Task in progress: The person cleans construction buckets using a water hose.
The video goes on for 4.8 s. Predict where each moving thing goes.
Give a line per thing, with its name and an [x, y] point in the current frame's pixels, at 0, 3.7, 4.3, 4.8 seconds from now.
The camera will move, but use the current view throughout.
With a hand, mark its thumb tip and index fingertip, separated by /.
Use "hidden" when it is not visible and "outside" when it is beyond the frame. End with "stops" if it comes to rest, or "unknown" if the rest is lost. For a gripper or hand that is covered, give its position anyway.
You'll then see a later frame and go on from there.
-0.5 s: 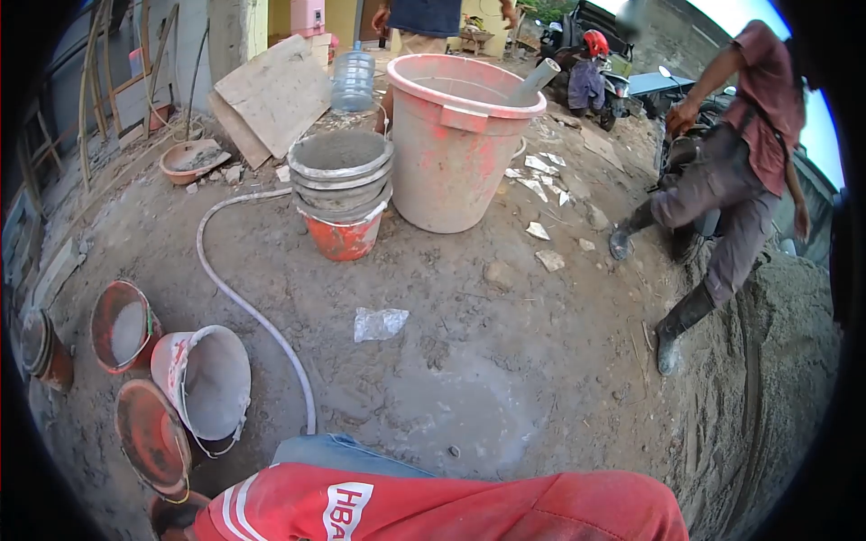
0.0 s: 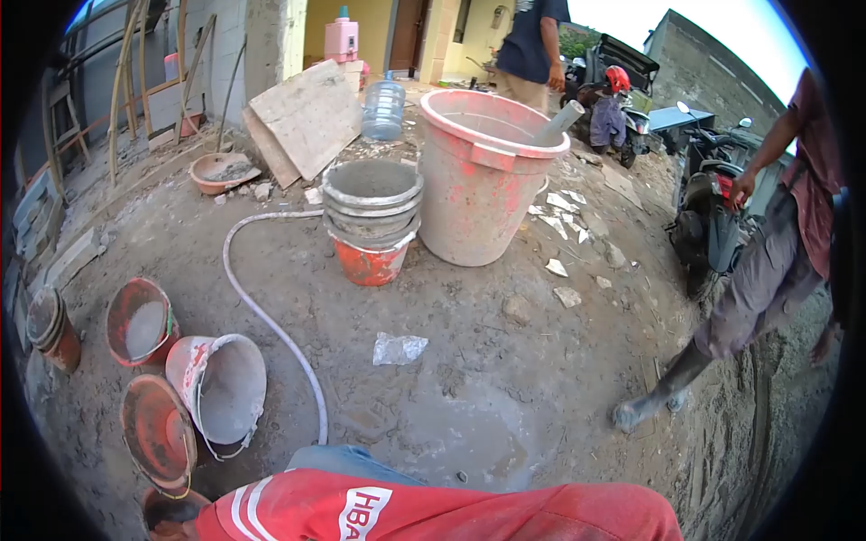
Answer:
cement-stained orange bucket: [173, 511] hidden [128, 512] hidden
hose with red and blue spray nozzle: [290, 344] hidden outside outside

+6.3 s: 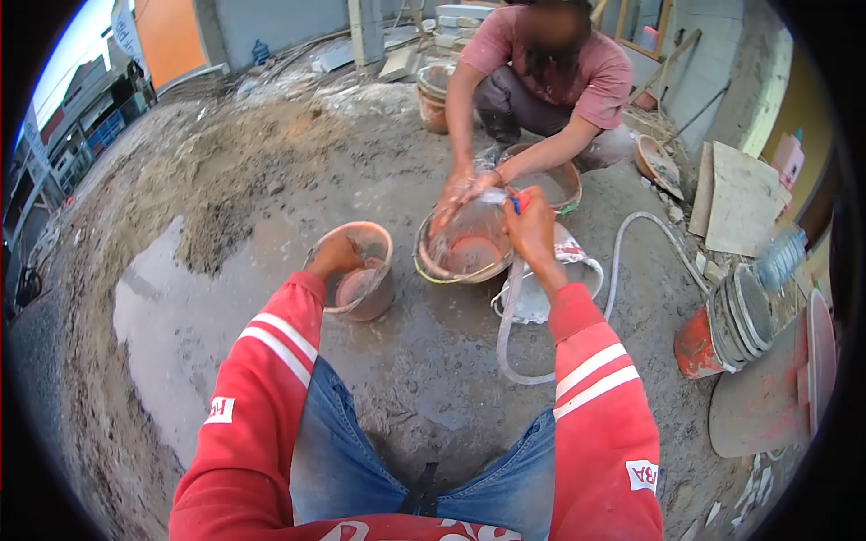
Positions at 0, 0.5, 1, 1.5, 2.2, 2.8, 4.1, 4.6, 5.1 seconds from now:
hose with red and blue spray nozzle: [518, 203] [506, 209] [512, 214] [494, 222] [495, 224] [494, 224] [478, 231] [474, 236] [440, 263]
left hand: [361, 264]/[353, 252] [420, 268]/[419, 246] [422, 293]/[428, 270] [419, 297]/[424, 278] [419, 296]/[427, 276] [420, 296]/[428, 277] [422, 285]/[424, 270] [436, 276]/[437, 268] [434, 265]/[431, 256]
right hand: [509, 199]/[521, 199] [493, 209]/[507, 199] [504, 215]/[515, 207] [489, 221]/[499, 212] [488, 223]/[498, 215] [486, 223]/[499, 212] [470, 236]/[480, 220] [462, 236]/[472, 223] [436, 266]/[441, 250]

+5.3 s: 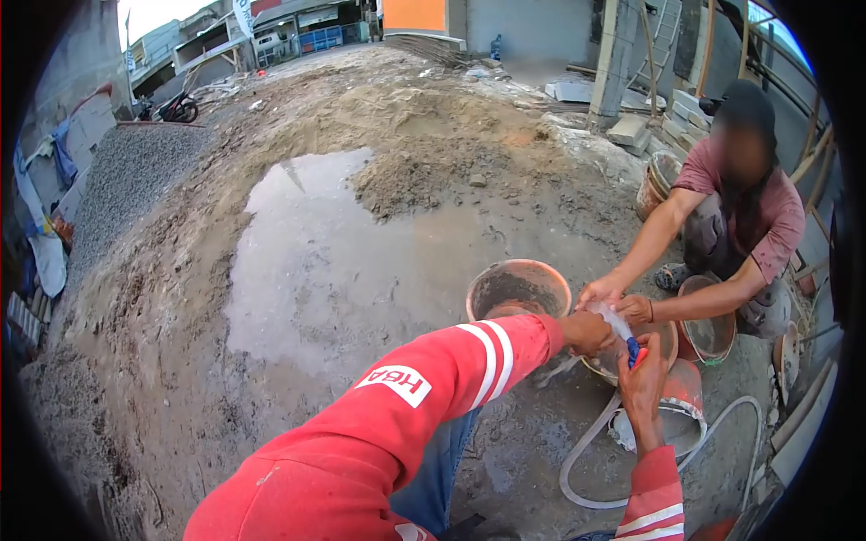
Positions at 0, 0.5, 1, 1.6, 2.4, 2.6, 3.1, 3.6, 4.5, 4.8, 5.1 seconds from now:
hose with red and blue spray nozzle: [635, 353] [660, 352] [656, 350] [653, 349] [647, 366] [648, 365] [647, 376] [644, 345] [635, 344] [638, 343] [617, 342]
left hand: [587, 352]/[584, 345] [580, 378]/[585, 371] [631, 400]/[627, 397] [629, 396]/[628, 391] [632, 401]/[618, 400] [627, 398]/[611, 400] [628, 406]/[609, 410] [625, 377]/[617, 382] [585, 405]/[588, 395] [560, 403]/[564, 390] [561, 402]/[567, 388]
right hand: [628, 354]/[641, 343] [652, 350]/[671, 341] [652, 347]/[673, 338] [643, 349]/[642, 356] [671, 326]/[661, 331] [677, 322]/[668, 328] [652, 349]/[653, 347] [631, 369]/[629, 358] [617, 353]/[636, 345] [622, 348]/[628, 346] [610, 350]/[618, 343]

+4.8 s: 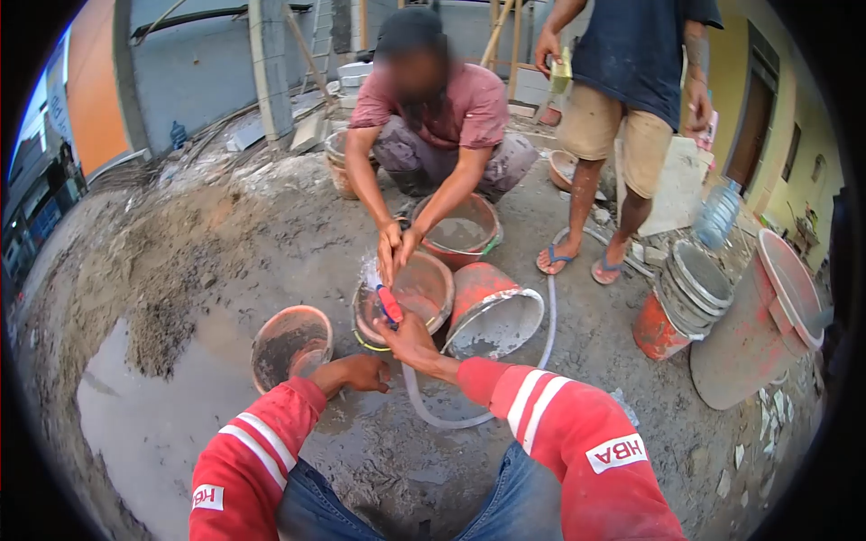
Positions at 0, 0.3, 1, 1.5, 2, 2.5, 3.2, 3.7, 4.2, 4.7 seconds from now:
cement-stained orange bucket: [292, 349] [292, 349] [292, 349] [292, 349] [298, 356] [304, 353] [320, 343] stops
hose with red and blue spray nozzle: [390, 306] [370, 321] [379, 304] [418, 287] [418, 288] [427, 286] [495, 266] [476, 263] [481, 265] [454, 275]
left hand: [389, 396]/[384, 383] [389, 394]/[386, 379] [397, 388]/[399, 372] [427, 361]/[425, 370] [266, 352]/[250, 346] [268, 368]/[258, 368] [293, 325]/[274, 322] [296, 332]/[275, 309] [309, 332]/[298, 321] [314, 320]/[310, 316]
right hand: [379, 322]/[386, 314] [369, 334]/[373, 321] [375, 317]/[383, 306] [405, 291]/[414, 276] [407, 286]/[416, 279] [415, 289]/[422, 283] [489, 252]/[491, 258] [473, 258]/[477, 259] [477, 260]/[471, 260] [440, 276]/[441, 281]

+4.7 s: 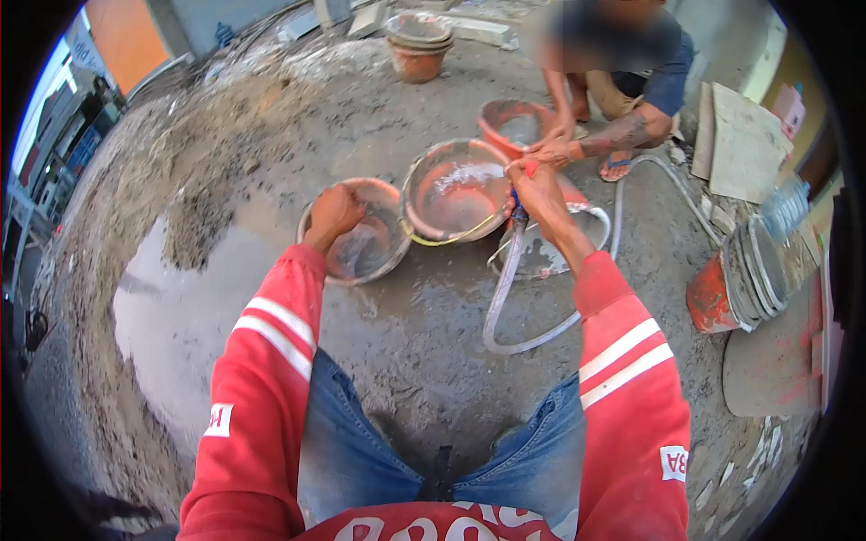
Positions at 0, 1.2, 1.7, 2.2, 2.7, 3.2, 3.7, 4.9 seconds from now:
hose with red and blue spray nozzle: [524, 173] [403, 229] [413, 215] [420, 208] [522, 193] [539, 230] [493, 222] [452, 241]
gray cement-coated bucket: [767, 264] [767, 264] [767, 264] [767, 264] [767, 264] [767, 264] [764, 264] [376, 114]
left hand: [357, 205]/[353, 201] [381, 226]/[382, 227] [387, 223]/[388, 230] [386, 215]/[387, 224] [428, 218]/[433, 215] [546, 257]/[540, 276] [503, 248]/[501, 270] [470, 266]/[476, 282]
right hand: [508, 171]/[508, 177] [395, 229]/[397, 214] [410, 222]/[412, 209] [416, 215]/[421, 205] [508, 199]/[504, 195] [698, 236]/[698, 241] [771, 293]/[771, 305] [542, 62]/[526, 38]

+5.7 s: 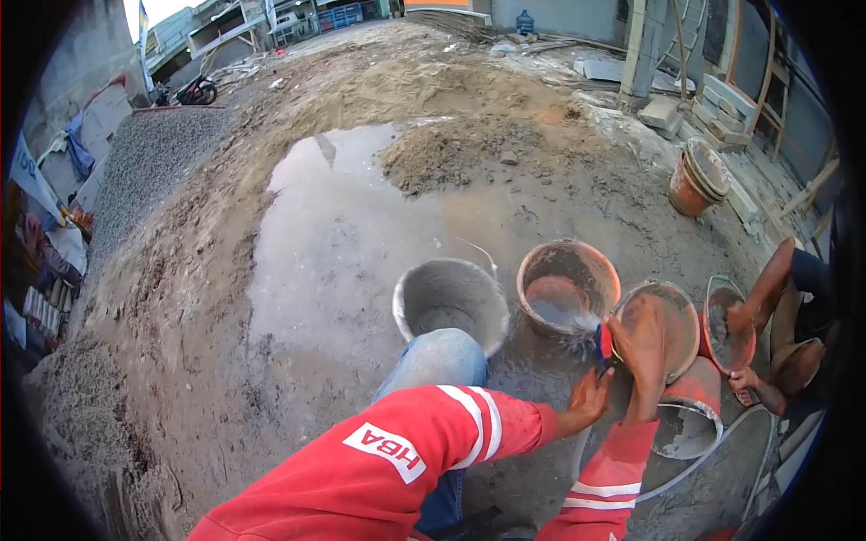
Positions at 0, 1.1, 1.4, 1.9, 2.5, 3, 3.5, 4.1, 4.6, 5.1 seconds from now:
hose with red and blue spray nozzle: [604, 344] [553, 363] [537, 367] [505, 372] [509, 372] [520, 360] [505, 373] [511, 365] [502, 376] [504, 377]
gray cement-coated bucket: [451, 308] [467, 315] [463, 321] [456, 322] [459, 321] [462, 325] stops
left hand: [611, 373]/[602, 375] [426, 284]/[413, 283] [425, 282]/[411, 282] [411, 288]/[399, 287] [414, 292]/[402, 286] [415, 304]/[407, 290] [421, 309]/[418, 288] [421, 309]/[416, 289] [420, 311]/[416, 290] [416, 302]/[410, 288]
right hand: [617, 313]/[634, 301] [537, 370]/[538, 354] [524, 367]/[528, 351] [495, 374]/[501, 355] [497, 374]/[502, 353] [513, 360]/[519, 342] [494, 377]/[500, 356] [502, 368]/[507, 350] [493, 378]/[495, 358] [493, 381]/[496, 359]

